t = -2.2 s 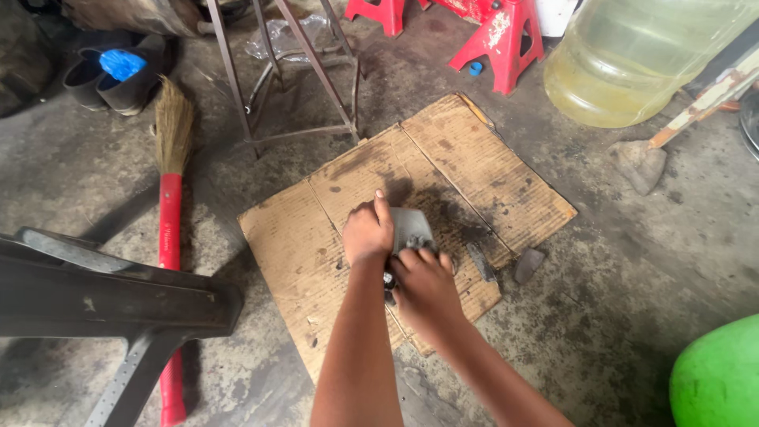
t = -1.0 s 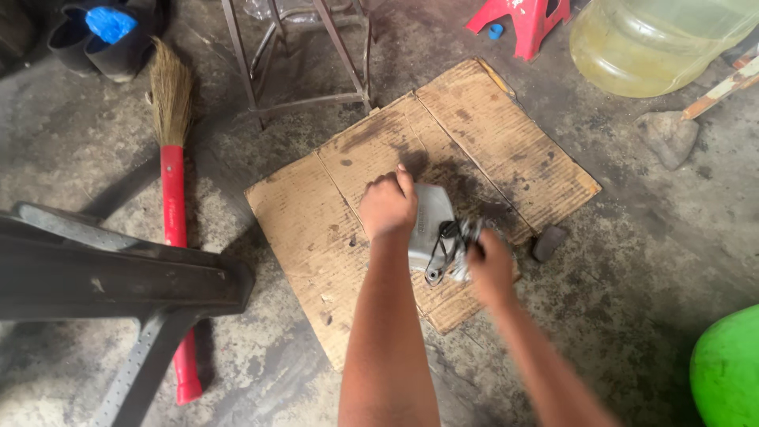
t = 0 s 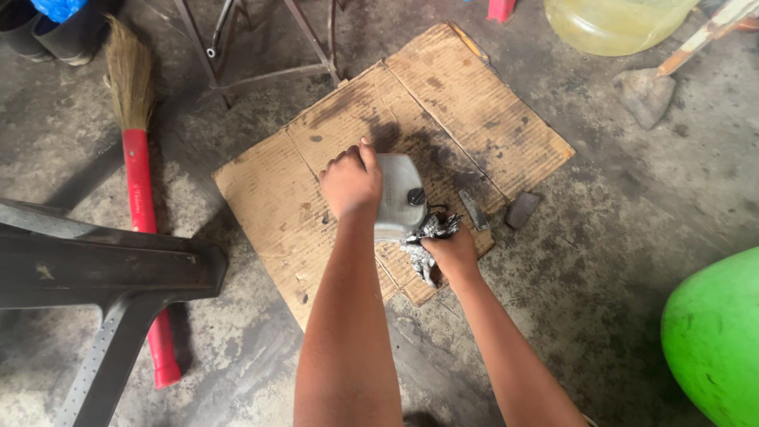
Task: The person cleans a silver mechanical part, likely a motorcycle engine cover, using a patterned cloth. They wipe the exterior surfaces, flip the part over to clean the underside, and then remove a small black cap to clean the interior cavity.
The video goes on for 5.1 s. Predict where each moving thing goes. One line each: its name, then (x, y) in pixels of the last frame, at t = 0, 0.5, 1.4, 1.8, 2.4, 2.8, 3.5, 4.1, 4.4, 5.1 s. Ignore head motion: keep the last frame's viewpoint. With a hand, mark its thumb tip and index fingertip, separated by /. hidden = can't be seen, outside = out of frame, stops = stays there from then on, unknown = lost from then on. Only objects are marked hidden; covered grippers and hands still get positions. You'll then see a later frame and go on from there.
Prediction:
black-and-white patterned cloth: (429, 242) (430, 232) (458, 214) (453, 217) (413, 217) (407, 204) (410, 224) (413, 229) (428, 234) (494, 234)
left hand: (365, 143)/(363, 161) (363, 143)/(357, 161) (356, 140)/(355, 157) (354, 139)/(357, 154) (355, 141)/(356, 155) (355, 144)/(355, 159) (349, 154)/(351, 169) (335, 152)/(349, 162) (299, 177)/(315, 163) (448, 186)/(431, 190)
right hand: (422, 242)/(431, 226) (437, 224)/(443, 217) (481, 197)/(488, 198) (477, 199)/(490, 216) (401, 234)/(404, 221) (390, 222)/(388, 210) (385, 227)/(383, 217) (391, 236)/(388, 217) (403, 242)/(401, 228) (538, 215)/(531, 211)

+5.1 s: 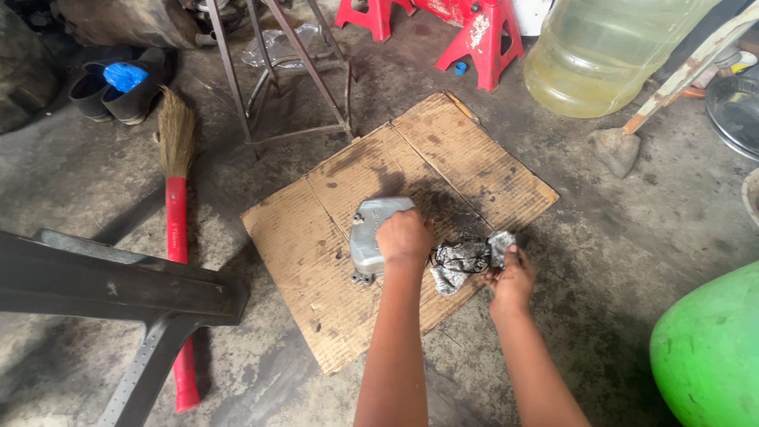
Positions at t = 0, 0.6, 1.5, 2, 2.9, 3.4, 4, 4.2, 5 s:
silver metal engine cover: (379, 235) (379, 260) (356, 284) (354, 282) (380, 268) (390, 229) (409, 205) (410, 208) (414, 211)
black-and-white patterned cloth: (467, 259) (454, 257) (447, 265) (459, 204) stops
dark sandpaper piece: hidden hidden hidden (500, 249) (393, 290) (408, 229) (440, 225) (444, 222) hidden
left hand: (429, 222)/(416, 226) (343, 235)/(345, 253) (364, 258)/(331, 230) (349, 255)/(324, 229) (389, 235)/(360, 224) (413, 198)/(393, 193) (428, 177)/(410, 164) (427, 177)/(408, 167) (431, 177)/(413, 151)
right hand: (510, 247)/(505, 244) (479, 237)/(474, 239) (475, 253)/(468, 242) (502, 250)/(509, 238) (391, 293)/(398, 285) (406, 241)/(413, 246) (421, 236)/(426, 237) (418, 235)/(423, 236) (410, 254)/(420, 259)

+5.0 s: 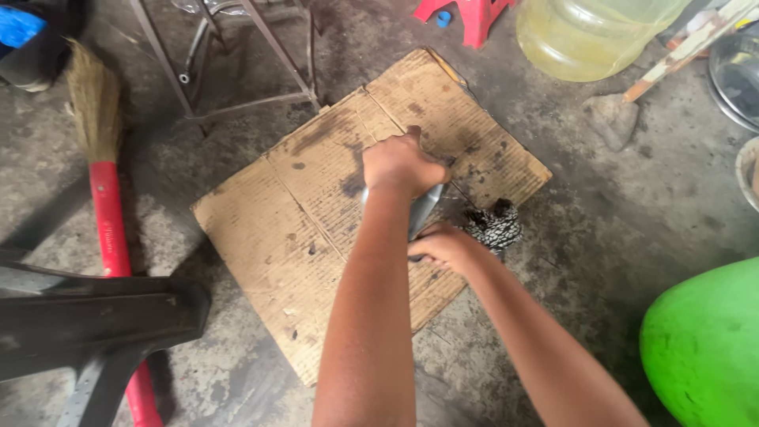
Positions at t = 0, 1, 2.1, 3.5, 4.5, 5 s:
dark sandpaper piece: hidden (435, 203) (427, 235) hidden (428, 204) (426, 198)
left hand: (438, 173)/(415, 137) (437, 173)/(415, 150) (438, 169)/(415, 147) (437, 155)/(410, 142) (440, 155)/(405, 113) (438, 157)/(404, 113)
right hand: (408, 251)/(419, 256) (432, 232)/(424, 218) (441, 254)/(420, 235) (442, 245)/(434, 235) (432, 218)/(432, 222) (422, 208)/(426, 206)

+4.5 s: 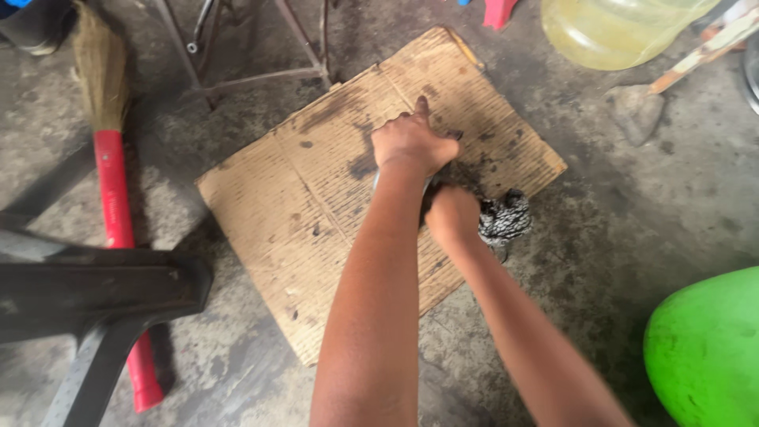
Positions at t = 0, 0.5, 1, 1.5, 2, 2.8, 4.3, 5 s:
left hand: (453, 140)/(419, 94) (451, 141)/(418, 94) (449, 144)/(413, 90) (453, 144)/(415, 98) (452, 147)/(414, 94) (451, 147)/(416, 98) (457, 148)/(423, 111) (453, 145)/(422, 117)
right hand: (439, 204)/(438, 209) (430, 194)/(433, 192) (430, 194)/(432, 194) (444, 213)/(443, 212) (442, 216)/(445, 219) (416, 210)/(414, 205) (454, 213)/(450, 209) (441, 189)/(440, 184)

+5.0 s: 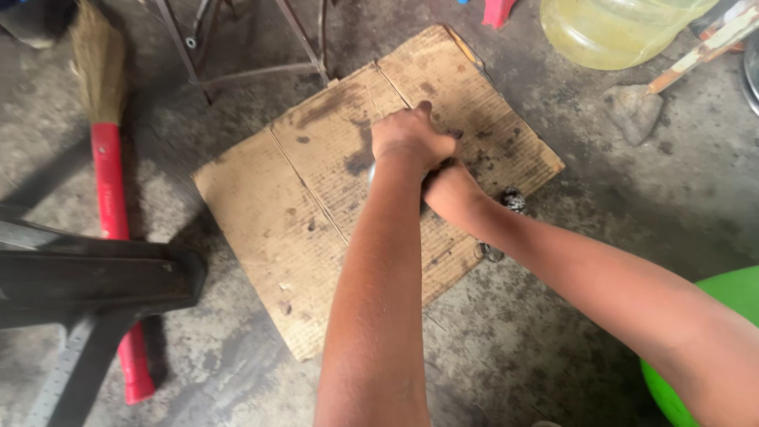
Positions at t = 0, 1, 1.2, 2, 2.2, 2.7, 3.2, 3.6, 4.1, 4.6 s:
dark sandpaper piece: hidden (441, 174) (441, 172) (436, 180) (439, 179) (440, 176) (443, 174) (438, 180) (422, 211) (418, 215)
left hand: (453, 138)/(423, 111) (447, 142)/(421, 101) (443, 144)/(422, 88) (453, 141)/(427, 111) (451, 140)/(425, 113) (454, 137)/(425, 113) (451, 143)/(427, 111) (451, 136)/(426, 103) (454, 146)/(426, 101) (448, 147)/(422, 113)
right hand: (440, 186)/(440, 180) (444, 181)/(441, 173) (440, 183)/(441, 181) (433, 200)/(434, 197) (432, 195)/(436, 187) (435, 196)/(435, 189) (430, 196)/(432, 190) (443, 200)/(439, 194) (429, 237)/(419, 228) (421, 236)/(410, 228)

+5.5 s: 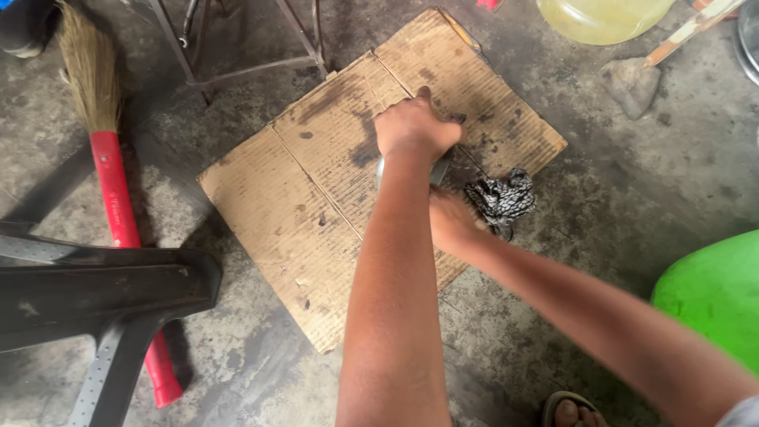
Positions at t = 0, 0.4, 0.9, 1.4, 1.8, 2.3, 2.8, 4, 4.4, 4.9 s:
dark sandpaper piece: (429, 178) (433, 167) (429, 167) (422, 187) (426, 185) (431, 182) (438, 172) (428, 195) (430, 177) hidden
left hand: (447, 128)/(423, 87) (456, 142)/(432, 101) (456, 146)/(437, 109) (459, 145)/(438, 110) (462, 145)/(439, 113) (461, 147)/(441, 119) (461, 152)/(442, 105) (456, 150)/(436, 106) (454, 147)/(438, 106) (462, 142)/(440, 99)
right hand: (419, 206)/(421, 195) (433, 194)/(430, 191) (430, 205)/(419, 192) (426, 204)/(422, 201) (424, 206)/(424, 204) (425, 210)/(416, 200) (430, 210)/(413, 193) (429, 218)/(410, 202) (432, 206)/(417, 201) (430, 217)/(422, 215)

